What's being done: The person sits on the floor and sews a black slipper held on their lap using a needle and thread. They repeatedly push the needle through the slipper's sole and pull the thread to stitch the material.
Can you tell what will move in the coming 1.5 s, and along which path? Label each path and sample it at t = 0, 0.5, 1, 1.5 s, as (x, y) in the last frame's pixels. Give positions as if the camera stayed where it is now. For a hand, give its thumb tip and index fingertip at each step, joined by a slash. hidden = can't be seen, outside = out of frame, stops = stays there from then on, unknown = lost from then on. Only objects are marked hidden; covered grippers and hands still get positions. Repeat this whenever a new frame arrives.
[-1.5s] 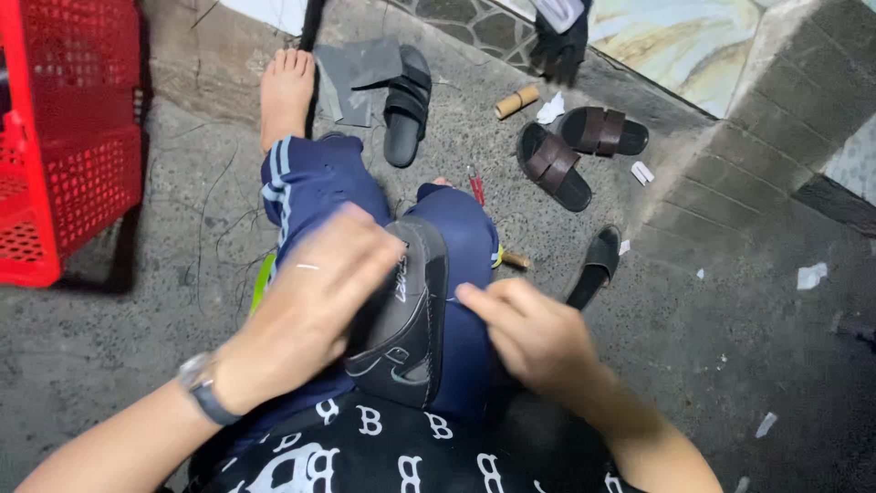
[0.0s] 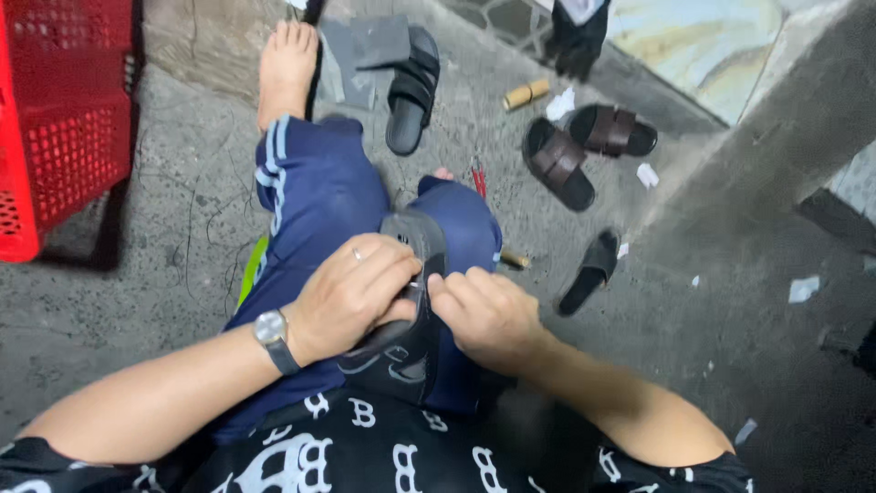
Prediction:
black slipper with stitched sole: (404, 310) (387, 299) (408, 306) (418, 313)
sewing needle (awl): (426, 285) (436, 288) (461, 298) (471, 307)
left hand: (432, 313)/(419, 259) (391, 299)/(404, 296) (430, 308)/(433, 269) (397, 309)/(422, 257)
right hand: (455, 296)/(426, 274) (433, 301)/(432, 276) (517, 326)/(481, 299) (437, 326)/(452, 295)

